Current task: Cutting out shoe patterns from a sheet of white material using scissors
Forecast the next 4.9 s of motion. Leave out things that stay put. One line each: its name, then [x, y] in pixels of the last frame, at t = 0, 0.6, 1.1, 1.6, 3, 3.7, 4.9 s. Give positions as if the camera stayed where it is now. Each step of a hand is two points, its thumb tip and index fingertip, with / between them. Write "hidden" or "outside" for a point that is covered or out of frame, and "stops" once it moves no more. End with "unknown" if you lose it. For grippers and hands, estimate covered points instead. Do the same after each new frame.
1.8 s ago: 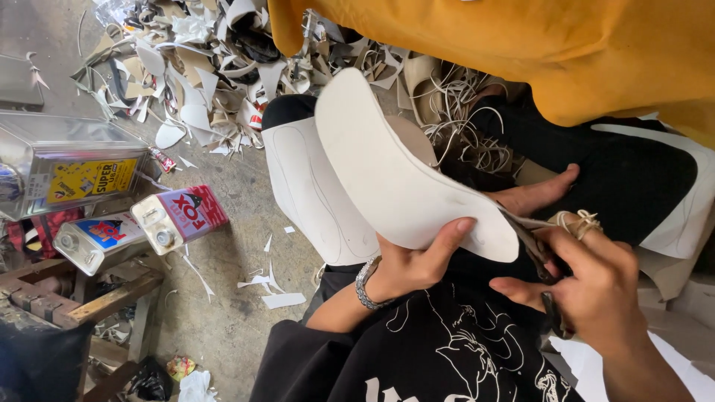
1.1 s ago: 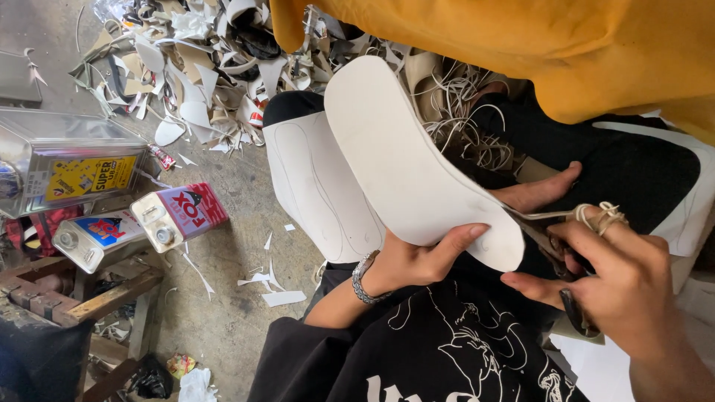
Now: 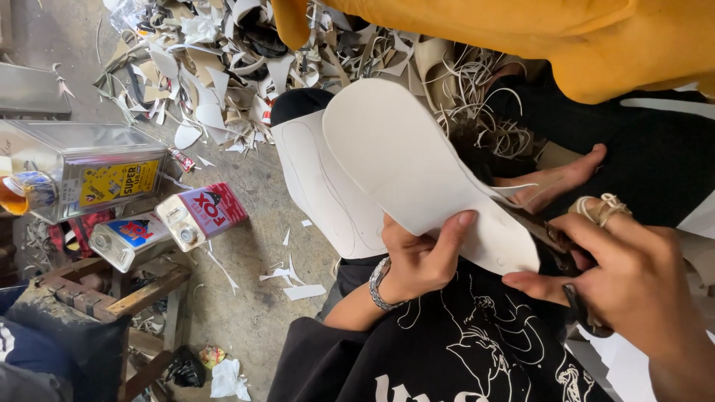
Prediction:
black-handled metal scissors: [556, 246] [549, 252] [546, 253] [541, 251] [544, 240] [553, 233] [564, 225]
white trimmed insole: [422, 179] [435, 181] [448, 186] [455, 180] [492, 176] [499, 180] [512, 185]
left hand: [465, 211]/[435, 253] [475, 216]/[463, 241] [490, 220]/[461, 251] [499, 222]/[478, 245] [496, 198]/[472, 234] [502, 204]/[477, 238] [514, 211]/[495, 238]
right hand: [505, 285]/[556, 242] [504, 290]/[549, 237] [500, 288]/[538, 222] [498, 284]/[535, 220] [496, 265]/[537, 216] [505, 272]/[545, 216] [518, 262]/[555, 211]

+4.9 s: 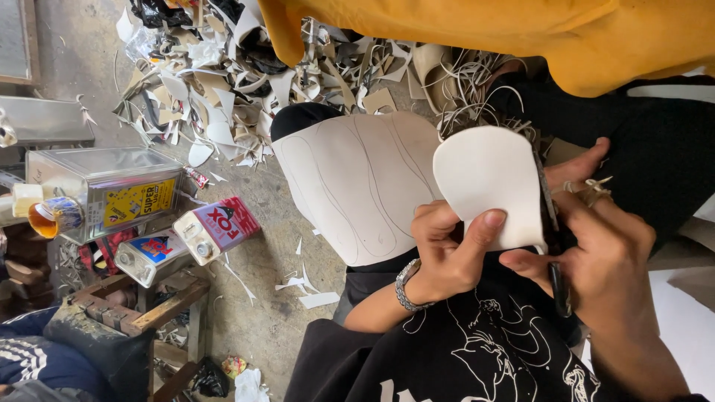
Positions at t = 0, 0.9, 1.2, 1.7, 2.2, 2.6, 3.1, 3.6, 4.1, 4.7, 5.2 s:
black-handled metal scissors: [552, 223] [554, 171] [542, 141] [531, 119] [539, 120] [540, 122] [518, 150] [473, 223] [465, 219] [459, 218] [459, 222]
white trimmed insole: [492, 188] [461, 167] [478, 120] outside outside outside hidden hidden hidden hidden hidden
white sheet with traced sole outlines: [357, 184] [357, 184] [357, 184] [357, 184] [357, 184] [357, 184] [365, 175] [374, 154] [370, 158] [377, 160] [375, 162]
left hand: [496, 213]/[482, 240] [447, 146]/[443, 168] [483, 121]/[466, 115] outside outside [460, 121]/[451, 98] [412, 218]/[421, 227] [422, 193]/[431, 203] [423, 197]/[436, 209] [439, 201]/[450, 213] [434, 198]/[447, 215]
right hand: [506, 263]/[545, 209] [534, 190]/[518, 171] [503, 156]/[507, 169] [514, 121]/[510, 127] [522, 123]/[515, 131] [520, 117]/[511, 133] [509, 148]/[488, 164] [469, 231]/[463, 238] [456, 223]/[455, 237] [438, 221]/[448, 232] [437, 231]/[457, 243]

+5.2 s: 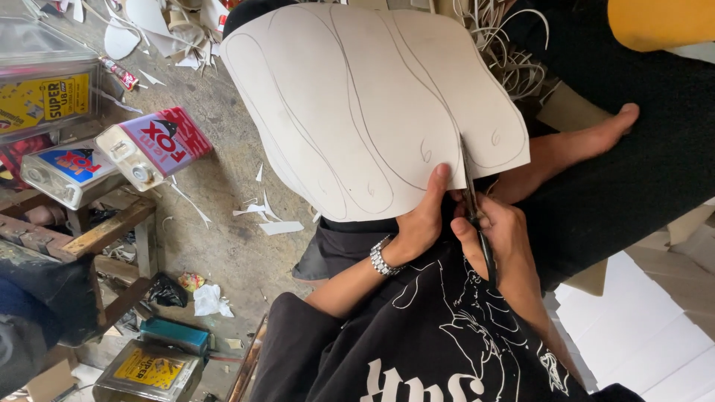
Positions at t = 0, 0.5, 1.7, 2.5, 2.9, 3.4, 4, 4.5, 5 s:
black-handled metal scissors: [473, 203] [476, 199] [480, 192] [471, 185] [468, 178] [483, 184] [483, 180] [503, 170] [508, 169]
white sheet with traced sole outlines: [374, 106] [379, 110] [372, 125] [388, 128] [388, 129] [401, 137] [412, 157] [404, 178] [361, 199]
left hand: [445, 167]/[456, 188] [451, 178]/[454, 189] [455, 200]/[453, 233] [460, 227]/[451, 253] [466, 271]/[465, 245] [478, 73]/[421, 55] [486, 100]/[462, 99] [492, 127]/[479, 114] [655, 50]/[628, 41]
right hand: [447, 214]/[463, 224] [442, 212]/[466, 219] [450, 206]/[484, 218] [445, 190]/[468, 208] [437, 177]/[461, 190] [454, 184]/[474, 201] [451, 186]/[472, 186] [458, 169]/[492, 162] [473, 162]/[496, 167]

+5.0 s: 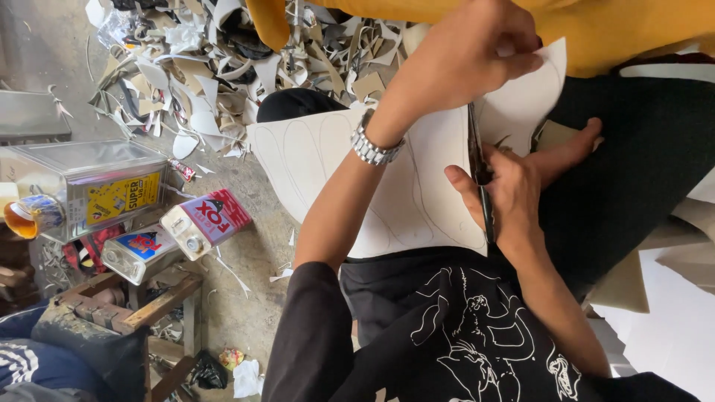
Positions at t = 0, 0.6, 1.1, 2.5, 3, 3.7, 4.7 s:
black-handled metal scissors: [479, 173] [598, 182] [566, 188] [547, 225] [557, 229] [570, 233] [557, 218]
white sole piece marked 6: [520, 100] [543, 186] [465, 174] [475, 190] [483, 206] [484, 219] [474, 158]
left hand: [539, 65]/[523, 64] [563, 128]/[563, 119] [477, 178]/[448, 203] [487, 200]/[459, 218] [491, 219]/[462, 230] [489, 233]/[468, 236] [518, 241]/[521, 196]
right hand: [447, 169]/[473, 176] [554, 191]/[560, 145] [538, 209]/[527, 192] [510, 254]/[532, 227] [518, 260]/[549, 230] [519, 265]/[553, 215] [516, 245]/[527, 210]

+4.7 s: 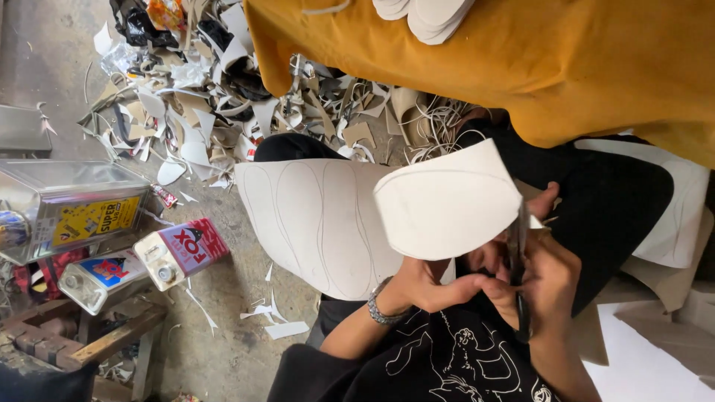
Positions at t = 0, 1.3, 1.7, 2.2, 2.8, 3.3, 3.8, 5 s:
black-handled metal scissors: [518, 264] [511, 282] [507, 287] [510, 288] [510, 290] [512, 286] [514, 281] [510, 277]
white sole piece marked 6: [449, 207] [421, 229] [411, 216] [402, 216] [407, 210] [404, 203] [408, 198] [401, 188]
left hand: [486, 282]/[489, 242] [484, 247]/[500, 277] [469, 247]/[475, 266] [465, 258]/[459, 280] [448, 245]/[436, 233] [459, 252]/[450, 259] [463, 261]/[461, 253] [442, 237]/[409, 274]
right hand: [483, 285]/[494, 256] [477, 310]/[491, 264] [467, 308]/[493, 279] [463, 306]/[496, 273] [465, 302]/[494, 265] [465, 298]/[498, 266] [469, 298]/[506, 269] [465, 302]/[500, 249]

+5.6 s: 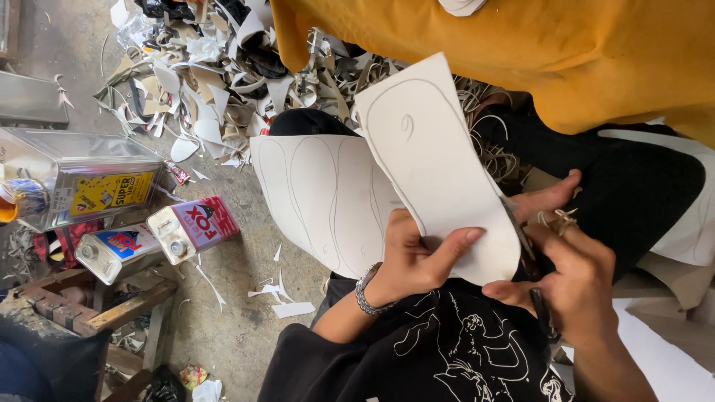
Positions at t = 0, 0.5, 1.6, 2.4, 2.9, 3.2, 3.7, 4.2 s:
white sole piece marked 6: [438, 173] [443, 181] [459, 187] [466, 197] [477, 188] [480, 197] [491, 212] [491, 217]
left hand: [475, 229]/[449, 256] [470, 210]/[425, 250] [482, 221]/[442, 251] [493, 234]/[450, 260] [474, 212]/[464, 195] [482, 203]/[469, 227] [492, 221]/[485, 229] [491, 224]/[477, 234]
right hand: [485, 288]/[517, 231] [483, 294]/[513, 230] [486, 295]/[517, 244] [492, 297]/[516, 238] [491, 282]/[524, 238] [487, 280]/[525, 233] [489, 279]/[537, 232] [489, 280]/[528, 232]

